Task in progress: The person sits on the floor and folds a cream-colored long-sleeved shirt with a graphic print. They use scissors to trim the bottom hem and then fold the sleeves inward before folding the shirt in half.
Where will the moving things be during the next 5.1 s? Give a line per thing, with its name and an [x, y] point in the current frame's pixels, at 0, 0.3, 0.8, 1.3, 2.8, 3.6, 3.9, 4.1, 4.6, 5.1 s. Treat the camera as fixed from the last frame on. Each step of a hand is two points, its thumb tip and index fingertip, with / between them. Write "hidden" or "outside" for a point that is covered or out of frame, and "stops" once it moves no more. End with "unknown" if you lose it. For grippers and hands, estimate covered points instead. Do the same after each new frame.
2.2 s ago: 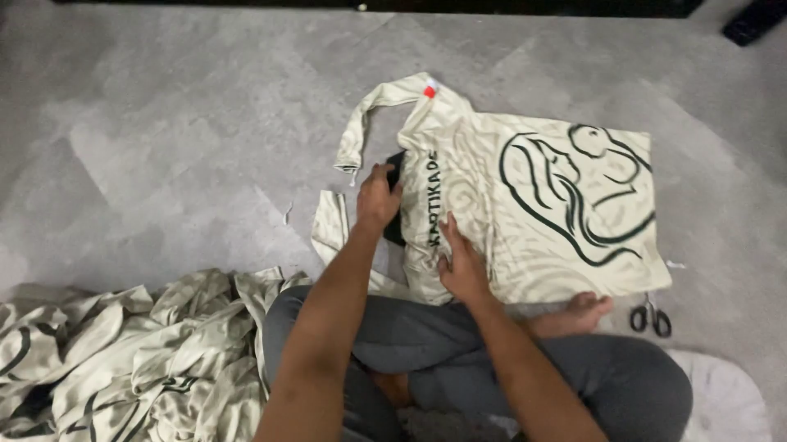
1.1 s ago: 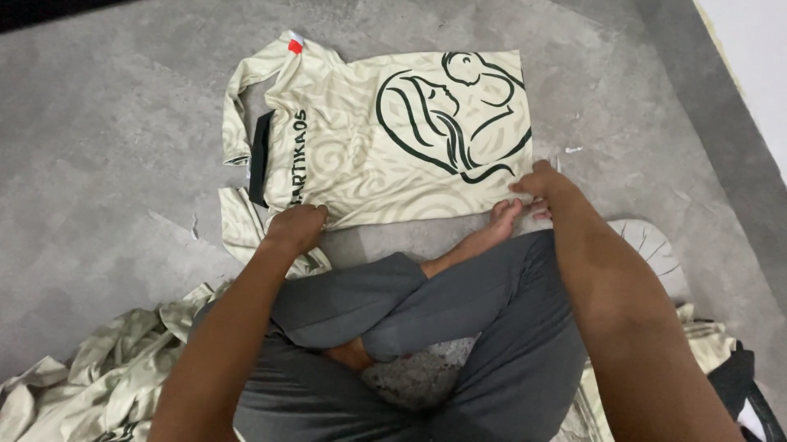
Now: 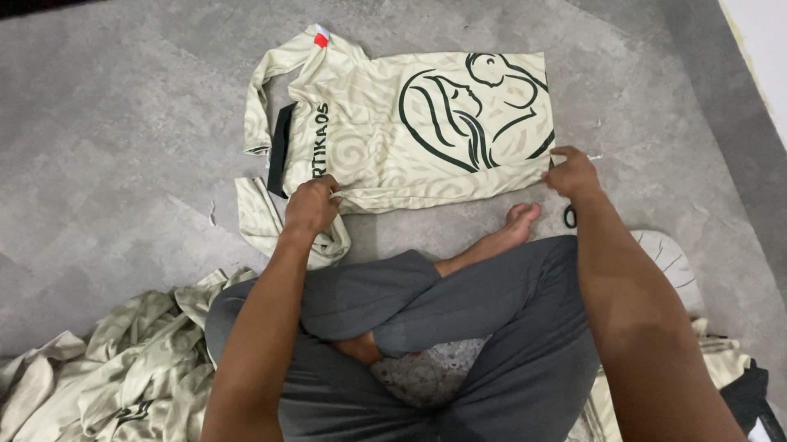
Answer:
cream long-sleeved printed shirt: [408, 133] [408, 131] [407, 131] [408, 130] [386, 144] [388, 141] [387, 125] [382, 111] [382, 107] [386, 113]
left hand: [337, 200]/[335, 192] [339, 201]/[337, 194] [352, 204]/[347, 197] [353, 208]/[350, 198] [349, 194]/[322, 152] [344, 160]/[331, 133] [339, 138]/[321, 99] [333, 118]/[302, 79] [365, 216]/[355, 186] [341, 219]/[341, 207]
right hand: [548, 178]/[550, 154] [529, 183]/[552, 144] [531, 149]/[545, 134] [526, 163]/[522, 158] [466, 173]/[473, 135] [464, 156]/[479, 123] [461, 131]/[466, 95] [478, 93]/[497, 62] [504, 147]/[519, 95] [522, 158]/[530, 144]

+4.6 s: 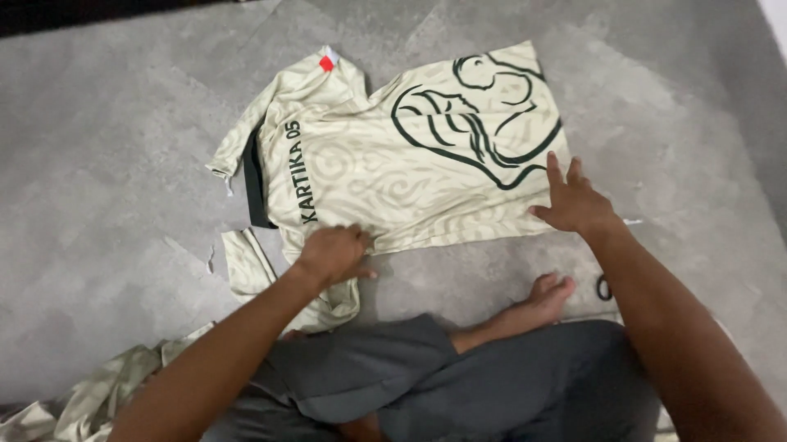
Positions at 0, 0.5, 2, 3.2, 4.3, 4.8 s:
cream long-sleeved printed shirt: [400, 160] [403, 166] [409, 178] [412, 177] [413, 180] [415, 186]
left hand: [374, 280]/[364, 243] [346, 283]/[348, 267] [356, 290]/[344, 280] [347, 265]/[335, 244] [309, 271]/[274, 251] [368, 318]/[328, 285]
right hand: [532, 211]/[553, 155] [551, 221]/[558, 203] [561, 251]/[567, 258] [577, 253]/[584, 260] [580, 253]/[593, 237] [578, 261]/[575, 241]

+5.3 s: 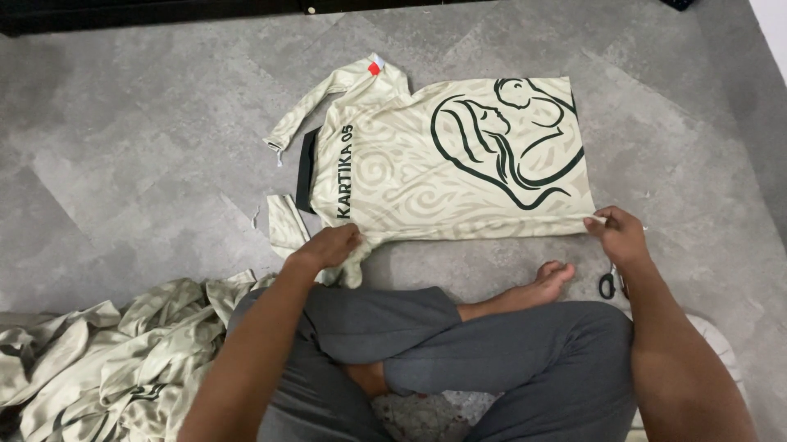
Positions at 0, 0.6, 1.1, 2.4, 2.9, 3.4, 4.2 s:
left hand: [360, 238]/[354, 245] [350, 268]/[345, 251] [333, 202]/[307, 180] [310, 209]/[307, 205] [320, 240]/[322, 212] [309, 233]/[319, 225] [293, 189]/[293, 196]
right hand: [586, 219]/[591, 221] [578, 242]/[580, 248] [576, 213]/[610, 189] [583, 220]/[580, 215] [578, 219]/[578, 216] [582, 218]/[581, 219] [574, 220]/[579, 212]

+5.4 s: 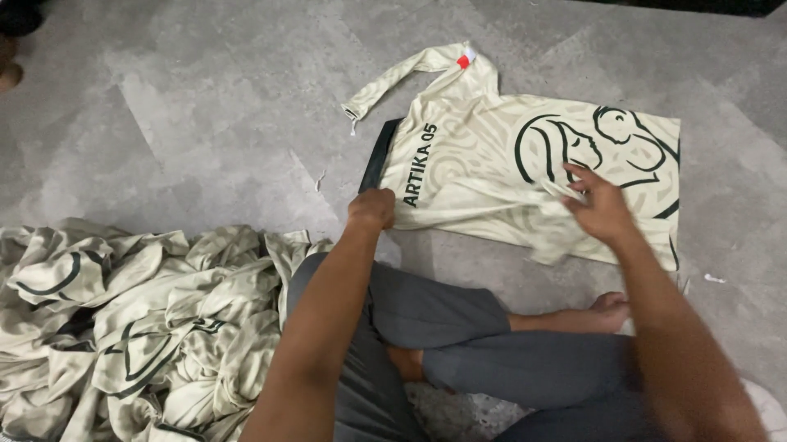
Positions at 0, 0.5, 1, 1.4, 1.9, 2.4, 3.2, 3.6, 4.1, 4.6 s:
left hand: [384, 219]/[384, 214] [380, 197]/[382, 190] [385, 198]/[380, 189] [384, 199]/[377, 177] [440, 218]/[432, 209] [421, 207]/[422, 200] [406, 211]/[404, 213] stops
right hand: [565, 204]/[564, 166] [603, 253]/[613, 215] [595, 247]/[603, 219] [634, 220]/[628, 217] [586, 236]/[611, 209] [638, 217]/[639, 216] [662, 230]/[663, 225] [635, 260]/[632, 245] [668, 227]/[675, 222] [663, 238]/[669, 228]

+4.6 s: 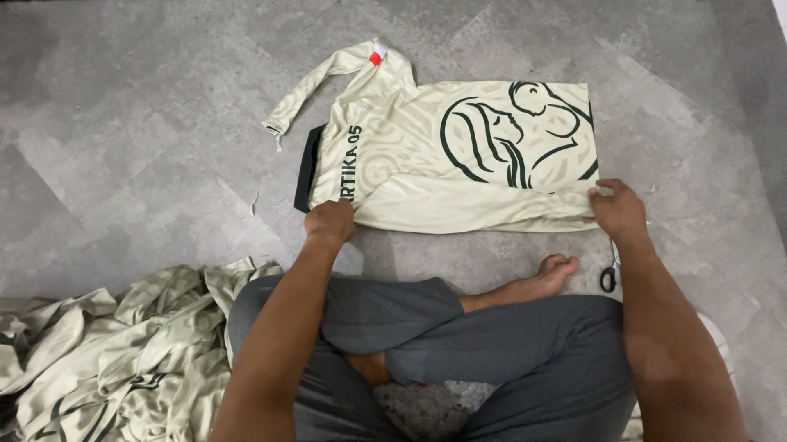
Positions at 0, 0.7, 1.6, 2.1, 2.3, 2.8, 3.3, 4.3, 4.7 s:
cream long-sleeved printed shirt: [443, 156] [449, 154] [453, 157] [456, 156] [459, 155] stops
left hand: [343, 218]/[340, 218] [390, 220]/[376, 189] [538, 195]/[538, 191] [562, 194]/[558, 186] [561, 196]/[565, 178] [574, 192]/[579, 182] [578, 193]/[577, 184] [570, 190]/[577, 174] [572, 189]/[578, 173]
right hand: [586, 193]/[591, 183] [586, 195]/[585, 177] [587, 209]/[600, 176] [590, 198]/[600, 167] [574, 207]/[594, 170] [589, 202]/[606, 162] [592, 202]/[595, 168] [589, 199]/[587, 197] [591, 203]/[590, 193]

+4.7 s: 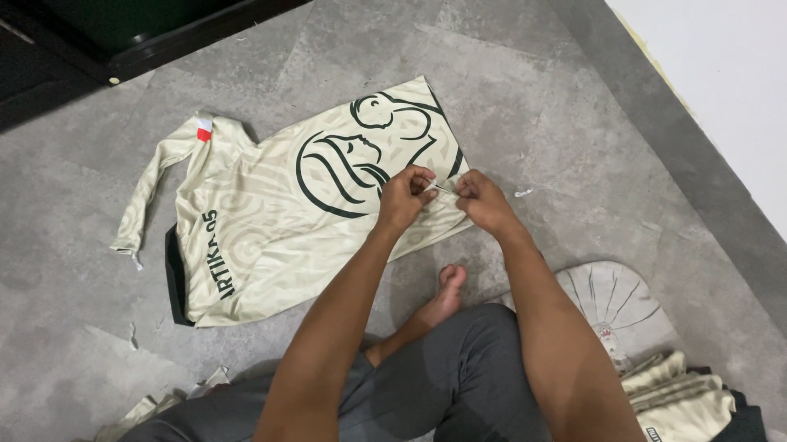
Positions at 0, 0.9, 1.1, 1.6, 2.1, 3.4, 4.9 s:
black-handled scissors: [510, 263] [510, 263] [510, 263] [522, 244] [489, 248] [461, 228] [504, 268]
left hand: [436, 196]/[434, 178] [437, 195]/[438, 191] [439, 191]/[439, 189] [444, 197]/[446, 193] [441, 193]/[443, 190] [443, 202]/[444, 199] [394, 237]/[399, 229]
right hand: [458, 203]/[457, 192] [471, 202]/[468, 187] [501, 222]/[498, 206] [523, 266]/[536, 247] [489, 259]/[484, 249] [459, 229]/[452, 233] [472, 217]/[480, 196]

